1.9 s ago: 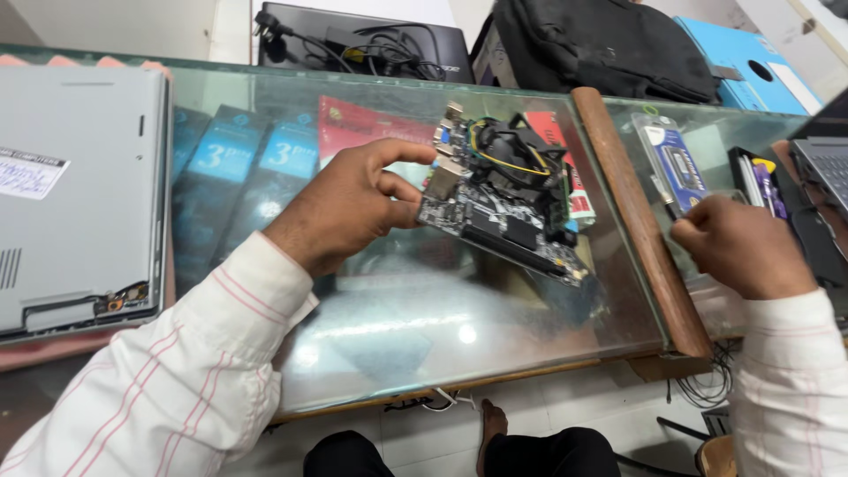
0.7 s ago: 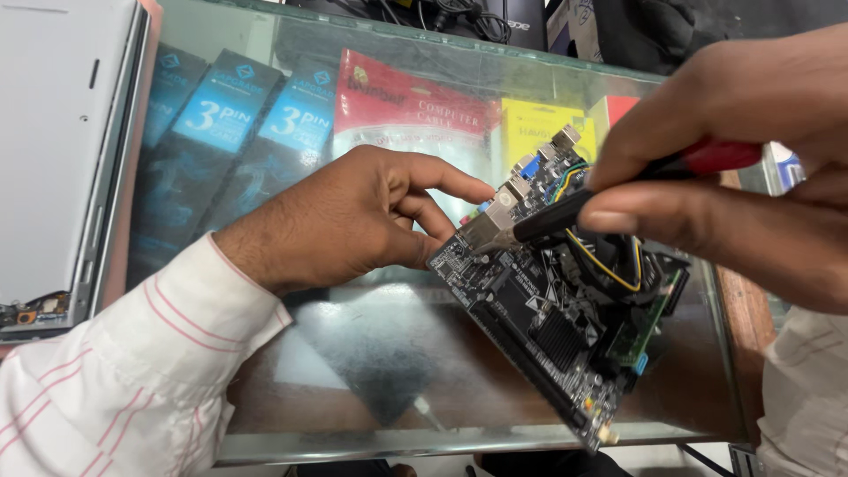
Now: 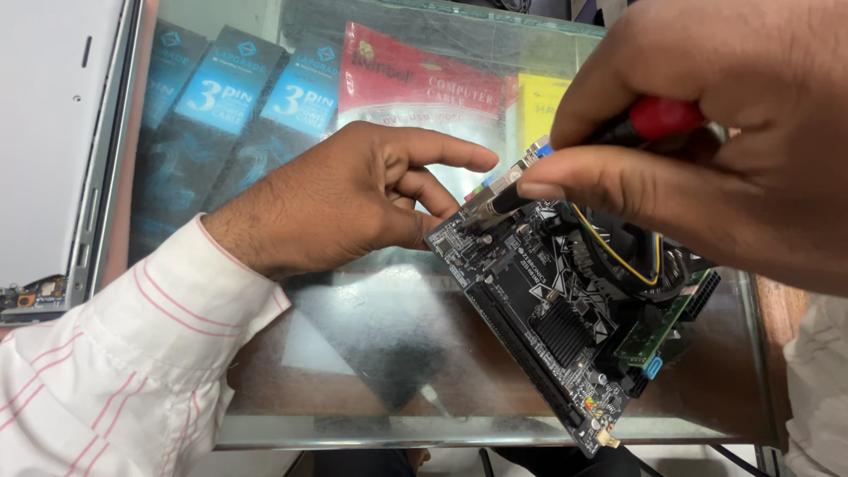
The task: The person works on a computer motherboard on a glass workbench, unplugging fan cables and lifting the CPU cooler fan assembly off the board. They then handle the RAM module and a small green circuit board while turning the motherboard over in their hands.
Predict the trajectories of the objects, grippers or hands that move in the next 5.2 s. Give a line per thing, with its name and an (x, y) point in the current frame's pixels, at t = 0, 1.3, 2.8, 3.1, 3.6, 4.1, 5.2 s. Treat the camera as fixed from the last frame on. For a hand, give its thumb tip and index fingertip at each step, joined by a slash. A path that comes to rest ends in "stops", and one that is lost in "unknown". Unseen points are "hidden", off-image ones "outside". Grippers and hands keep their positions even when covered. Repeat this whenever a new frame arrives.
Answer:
black computer motherboard: (575, 284) (559, 270) (553, 294) (550, 293) (536, 270) (542, 273) (485, 314)
black CPU cooler fan with heatsink: (625, 249) (637, 241) (620, 254) (618, 255) (592, 229) (602, 227) (548, 308)
black precision knife with red cap: (596, 148) (572, 186) (544, 189) (592, 178) (763, 44) (611, 80) outside
left hand: (436, 242)/(492, 163) (421, 218)/(478, 161) (410, 238)/(470, 179) (404, 238)/(465, 184) (386, 215)/(442, 169) (412, 215)/(433, 177) (561, 279)/(542, 188)
right hand: (570, 208)/(573, 157) (519, 175)/(508, 124) (479, 168)/(504, 117) (509, 189)/(512, 128) (771, 60)/(776, 33) (631, 94)/(613, 68) (842, 63)/(846, 66)

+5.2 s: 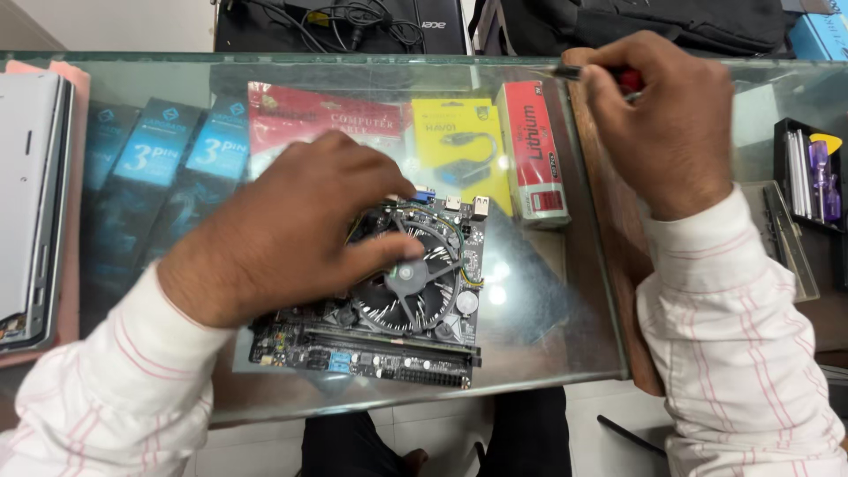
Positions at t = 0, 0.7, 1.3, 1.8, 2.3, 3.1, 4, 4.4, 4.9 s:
black precision knife with red cap: (590, 74) (596, 119) (649, 165) stops
left hand: (413, 254)/(401, 190) (412, 353)/(424, 245) (404, 314)/(409, 224) (356, 235)/(381, 211) (357, 248)/(382, 216) (340, 358)/(293, 333) (345, 365)/(298, 330) (349, 256)/(369, 214) (370, 238)/(389, 190)
right hand: (600, 71)/(604, 72) (615, 121)/(629, 117) (655, 182)/(677, 179) (489, 302)/(513, 278) (481, 324)/(504, 314) (532, 336)/(524, 327) (656, 156)/(664, 139) (505, 236)/(491, 206) (482, 236)/(470, 215)

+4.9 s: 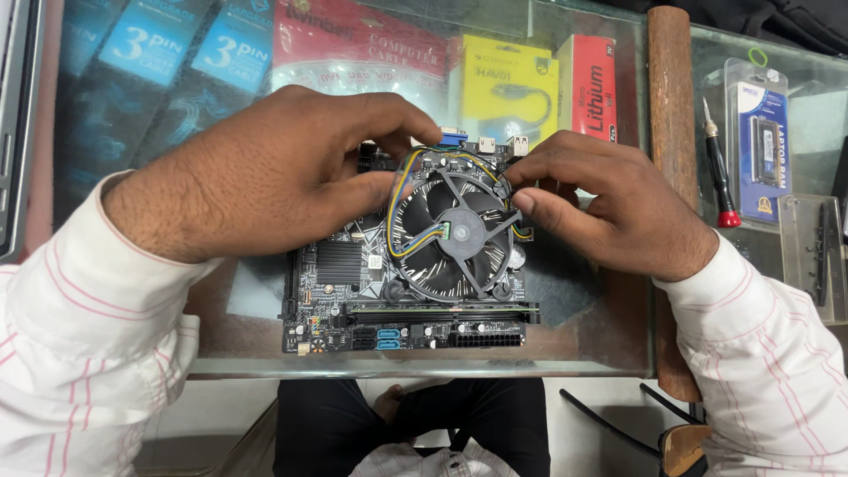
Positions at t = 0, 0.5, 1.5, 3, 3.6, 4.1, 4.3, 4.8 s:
left hand: (403, 188)/(431, 136) (444, 204)/(486, 132) (382, 194)/(410, 172) (383, 193)/(397, 182) (376, 189)/(398, 181) (378, 183)/(396, 175) (378, 184)/(401, 172) (360, 189)/(414, 176)
right hand: (522, 207)/(512, 181) (508, 201)/(495, 166) (504, 200)/(497, 194) (502, 192)/(483, 195) (497, 200)/(487, 198) (496, 197)/(478, 194) stops

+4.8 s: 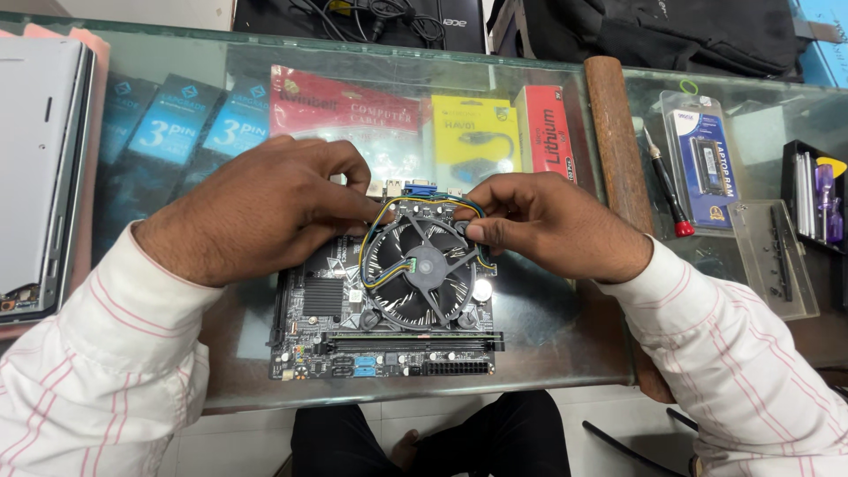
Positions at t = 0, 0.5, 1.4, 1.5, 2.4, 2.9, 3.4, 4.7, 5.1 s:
black computer motherboard: (384, 281) (401, 291) (400, 280) (402, 279) (400, 277) (398, 277) (397, 277) (399, 275) (409, 275)
black CPU cooler fan with heatsink: (423, 269) (433, 275) (435, 264) (438, 264) (436, 263) (436, 263) (436, 263) (443, 262) (450, 254)
left hand: (349, 236)/(394, 220) (368, 245)/(389, 232) (377, 233)/(396, 215) (377, 234)/(396, 216) (374, 244)/(384, 215) (378, 246)/(385, 215) (380, 248)/(389, 217) (386, 240)/(389, 213) (388, 246)/(388, 215)
right hand: (471, 233)/(454, 226) (470, 232)/(456, 227) (476, 225)/(463, 220) (476, 225)/(463, 220) (478, 230)/(463, 215) (477, 226)/(466, 212) (481, 225)/(478, 218) (485, 319)/(510, 306) (494, 302)/(521, 285)

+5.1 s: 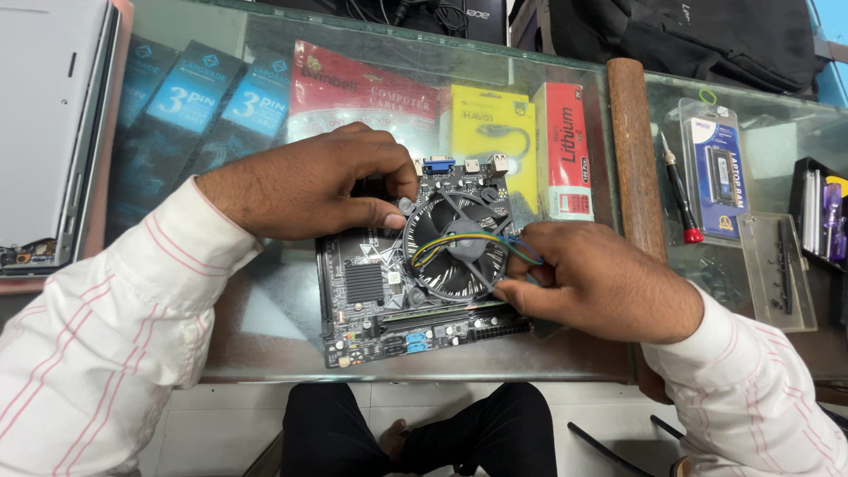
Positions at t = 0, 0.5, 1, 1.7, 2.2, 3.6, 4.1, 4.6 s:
black CPU cooler fan with heatsink: (461, 244) (475, 226) (476, 235) (460, 200) (464, 200) (470, 229) (481, 240) (480, 248)
left hand: (400, 232)/(401, 202) (405, 224)/(409, 192) (415, 221)/(410, 192) (420, 224)/(413, 190) (423, 223)/(419, 190) (424, 225)/(424, 191) (418, 234)/(414, 197) (415, 231)/(407, 200)
right hand: (499, 296)/(527, 282) (516, 270)/(540, 253) (522, 275)/(539, 259) (468, 313)/(451, 290) (489, 307)/(458, 289) (486, 297)/(467, 245) (498, 198)/(497, 191) (503, 204)/(502, 208)

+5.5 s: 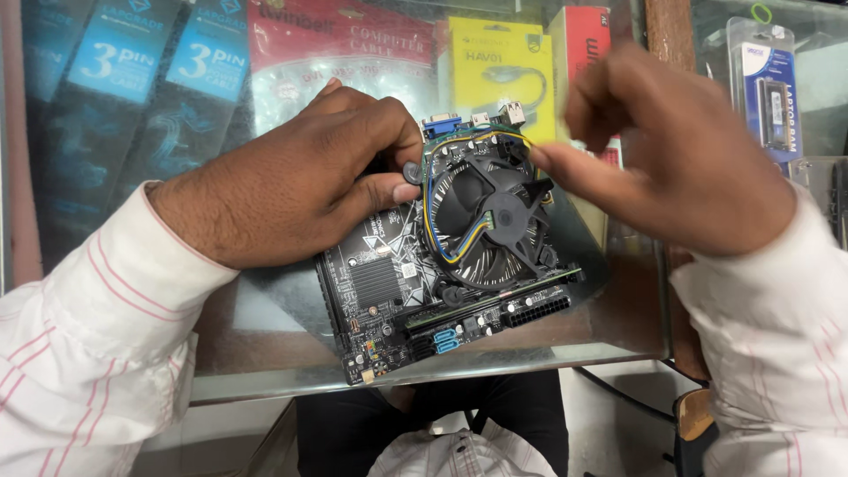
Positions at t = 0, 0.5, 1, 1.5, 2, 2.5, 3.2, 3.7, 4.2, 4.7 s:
black computer motherboard: (437, 246) (435, 244) (434, 252) (429, 248) (424, 232) (416, 208) (386, 195) (374, 185) (473, 179) (463, 252)
black CPU cooler fan with heatsink: (493, 219) (494, 219) (502, 196) (500, 154) (497, 163) (494, 175) (496, 206) (482, 224) (479, 171) (409, 90)
left hand: (413, 203)/(402, 170) (422, 199)/(411, 163) (414, 180)/(404, 154) (411, 146)/(404, 122) (407, 143)/(413, 115) (392, 173)/(418, 90) (410, 200)/(414, 124) (414, 194)/(404, 134) (428, 144)/(385, 128) (378, 153)/(351, 163)
right hand: (526, 166)/(555, 127) (546, 275)/(561, 248) (589, 241)/(607, 232) (609, 162)/(600, 188) (632, 142)/(606, 167) (627, 202)/(613, 182) (618, 247)/(596, 259) (608, 276)/(583, 266) (581, 239)/(571, 182) (540, 198)/(524, 77)

